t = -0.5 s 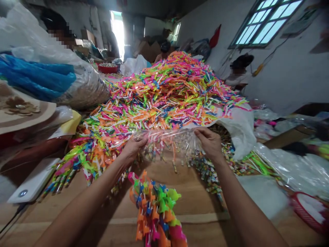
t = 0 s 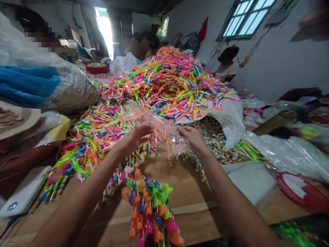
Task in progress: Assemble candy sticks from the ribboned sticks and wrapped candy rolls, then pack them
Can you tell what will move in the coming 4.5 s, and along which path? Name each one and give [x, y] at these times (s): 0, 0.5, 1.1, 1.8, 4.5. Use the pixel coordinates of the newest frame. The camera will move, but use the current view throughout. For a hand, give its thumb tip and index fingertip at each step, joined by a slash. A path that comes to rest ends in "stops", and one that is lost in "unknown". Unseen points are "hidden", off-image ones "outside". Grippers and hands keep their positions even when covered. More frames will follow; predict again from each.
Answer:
bundle of colorful candy sticks: [150, 208] [150, 208] [150, 208] [150, 208] [137, 246]
clear plastic bag: [155, 128] [147, 126] [151, 130] [152, 146] [143, 198]
left hand: [140, 126]/[151, 126] [160, 149]/[159, 137] [158, 135]/[147, 142] [155, 149]/[155, 148] [122, 230]/[119, 227]
right hand: [176, 127]/[178, 132] [166, 121]/[169, 127] [145, 144]/[150, 142] [152, 142]/[155, 140] [176, 243]/[168, 242]

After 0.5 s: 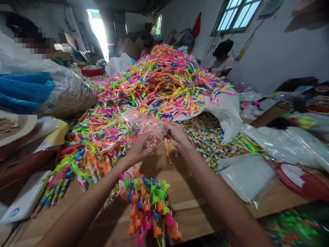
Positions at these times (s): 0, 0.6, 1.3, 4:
bundle of colorful candy sticks: [148, 204] [148, 204] [148, 204] [139, 244]
clear plastic bag: [145, 126] [149, 129] [151, 145] [145, 197]
left hand: [157, 148]/[156, 136] [154, 134]/[144, 141] [153, 148]/[153, 146] [123, 228]/[120, 226]
right hand: [161, 119]/[165, 125] [142, 143]/[148, 141] [149, 141]/[152, 139] [176, 239]/[169, 238]

